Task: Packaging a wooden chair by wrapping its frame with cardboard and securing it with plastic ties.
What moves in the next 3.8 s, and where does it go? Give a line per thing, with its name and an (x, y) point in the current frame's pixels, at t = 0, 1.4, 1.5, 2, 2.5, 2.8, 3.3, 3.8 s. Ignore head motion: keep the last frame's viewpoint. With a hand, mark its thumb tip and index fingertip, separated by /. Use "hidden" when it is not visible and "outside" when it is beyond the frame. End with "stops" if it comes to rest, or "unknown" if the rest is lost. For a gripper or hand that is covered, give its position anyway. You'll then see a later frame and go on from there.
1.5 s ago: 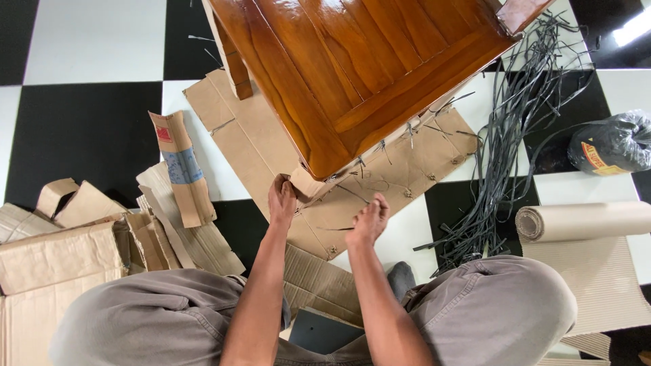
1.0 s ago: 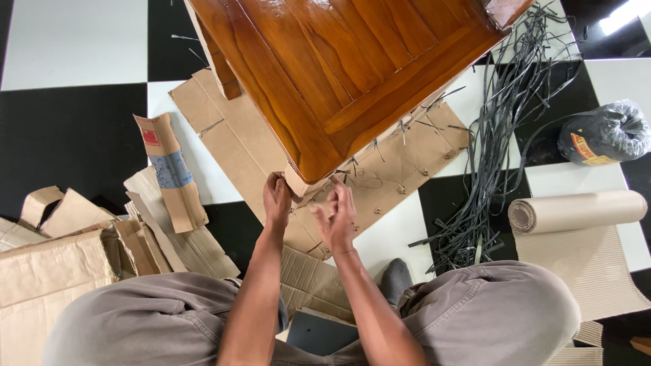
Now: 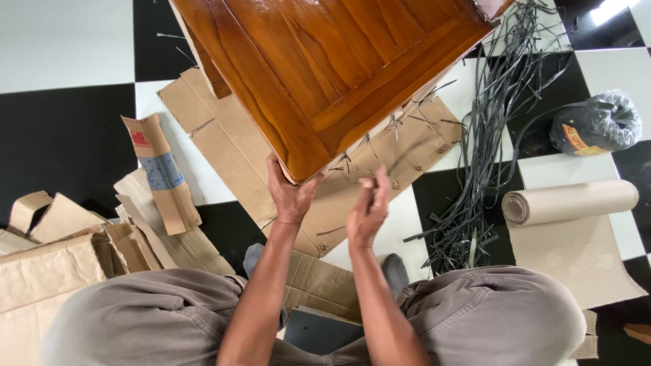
black plastic tie: (370, 189) (348, 182) (348, 182) (344, 196) (338, 197) (347, 185) (353, 192) (340, 200)
black plastic tie: (370, 197) (346, 202) (346, 202) (344, 222) (373, 246) (404, 250) (377, 206) (377, 206)
left hand: (331, 171)/(288, 147) (331, 180)/(270, 149) (328, 181)/(263, 156) (342, 195)/(340, 194) (343, 190)/(343, 195) (349, 195)/(349, 196) (352, 204)/(353, 206) (332, 206)/(330, 205)
right hand: (367, 182)/(376, 166) (346, 187)/(342, 189) (345, 187)/(342, 189) (340, 208)/(340, 210) (397, 230)/(399, 237) (425, 228)/(422, 231) (358, 204)/(357, 200) (355, 188)/(354, 189)

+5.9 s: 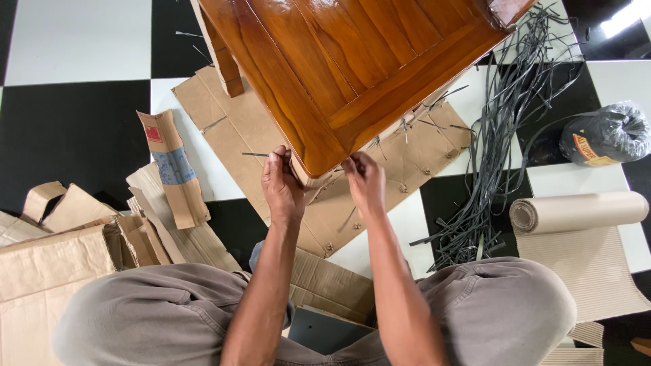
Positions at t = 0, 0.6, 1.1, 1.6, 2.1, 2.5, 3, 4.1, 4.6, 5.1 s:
black plastic tie: (285, 157) (299, 175) (309, 175) (312, 185) stops
left hand: (274, 155)/(283, 147) (278, 170)/(280, 163) (305, 181)/(301, 179) (321, 195)/(317, 196) (315, 195)/(316, 198) (308, 184)/(310, 190) (311, 184)/(311, 186) (309, 183)/(310, 188) (309, 184)/(306, 190) (289, 174)/(304, 179)
right hand: (345, 159)/(342, 166) (328, 176)/(326, 175) (316, 179)/(314, 177) (312, 181)/(313, 182) (316, 185)/(317, 189) (313, 189)/(318, 187) (317, 195)/(314, 187) (321, 195)/(316, 186) (319, 194)/(311, 184) (319, 188)/(316, 189)

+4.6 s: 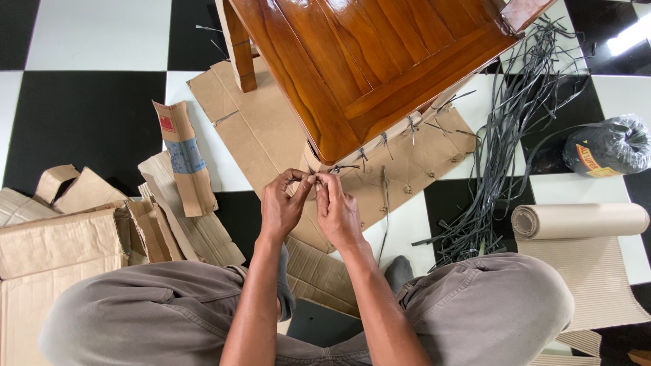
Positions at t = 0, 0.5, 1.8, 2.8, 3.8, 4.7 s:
left hand: (313, 179)/(310, 184) (294, 168)/(308, 174) (309, 186)/(305, 182) (305, 180)/(306, 185) (323, 192)/(321, 190) (313, 190)/(311, 188)
right hand: (323, 188)/(315, 179) (323, 183)/(320, 183) (315, 186)/(313, 181) (336, 175)/(338, 178) (318, 183)/(322, 182) (323, 181)/(316, 177)

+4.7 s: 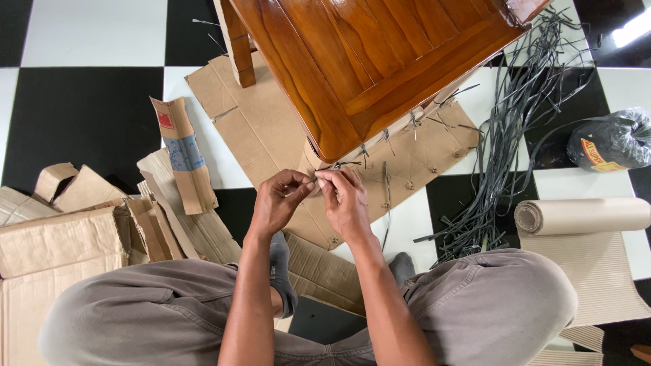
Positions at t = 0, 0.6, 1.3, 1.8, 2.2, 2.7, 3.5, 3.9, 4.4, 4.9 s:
left hand: (312, 188)/(310, 186) (299, 167)/(310, 176) (315, 175)/(316, 177) (313, 177)/(315, 178) (308, 176)/(313, 180) (310, 178)/(311, 176) (308, 176)/(309, 172) (307, 171)/(307, 169) (310, 168)/(311, 170) (301, 165)/(304, 168)
right hand: (322, 179)/(315, 174) (320, 179)/(318, 177) (321, 182)/(318, 181) (322, 181)/(316, 175) (318, 183)/(312, 177) (320, 181)/(313, 173) (319, 178)/(318, 173) (327, 177)/(328, 173) (328, 178)/(327, 180) (322, 188)/(320, 191)

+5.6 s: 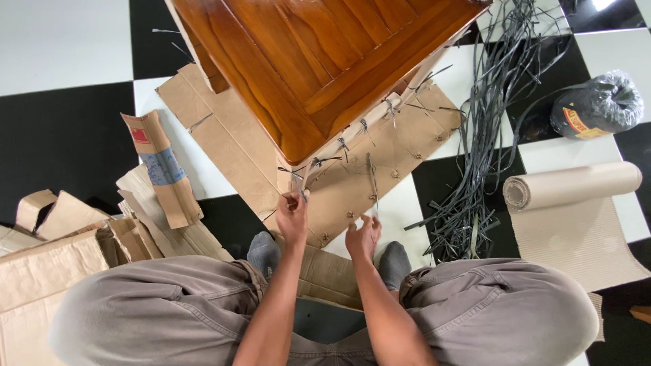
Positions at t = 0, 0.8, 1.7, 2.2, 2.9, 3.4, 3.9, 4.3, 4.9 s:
black plastic tie: (375, 195) (375, 195) (354, 220) (342, 209) (319, 202) (317, 175) (275, 161) (272, 182) (290, 195)
left hand: (307, 194)/(302, 199) (355, 222)/(349, 219) (354, 220)/(356, 223) (343, 219)/(344, 221) (281, 196)/(278, 194) (277, 161)/(278, 157) (270, 159)/(268, 162) (247, 185)/(251, 187) (286, 194)/(283, 193)
right hand: (352, 223)/(361, 217) (352, 236)/(347, 238) (351, 231)/(348, 231) (346, 208)/(348, 207) (326, 182)/(329, 176) (323, 173)/(329, 174) (321, 175)/(321, 174) (313, 184)/(314, 189) (303, 197)/(302, 199)

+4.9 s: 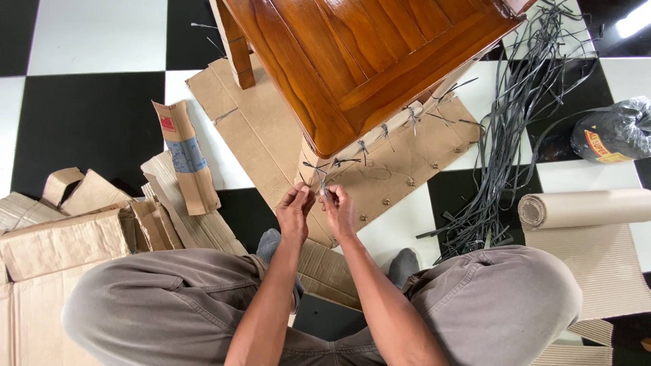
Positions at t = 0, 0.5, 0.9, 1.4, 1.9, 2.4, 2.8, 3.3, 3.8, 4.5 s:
left hand: (305, 187)/(302, 186) (316, 191)/(312, 191) (313, 199)/(310, 195) (311, 203)/(307, 199) (308, 206)/(306, 202) (304, 191)/(303, 191) (304, 184)/(306, 189) (304, 189)/(305, 187) (307, 195)/(305, 186) (302, 189)/(304, 189)
right hand: (322, 192)/(321, 193) (316, 202)/(314, 202) (318, 205)/(316, 200) (306, 196)/(308, 193) (307, 195)/(306, 192) stops

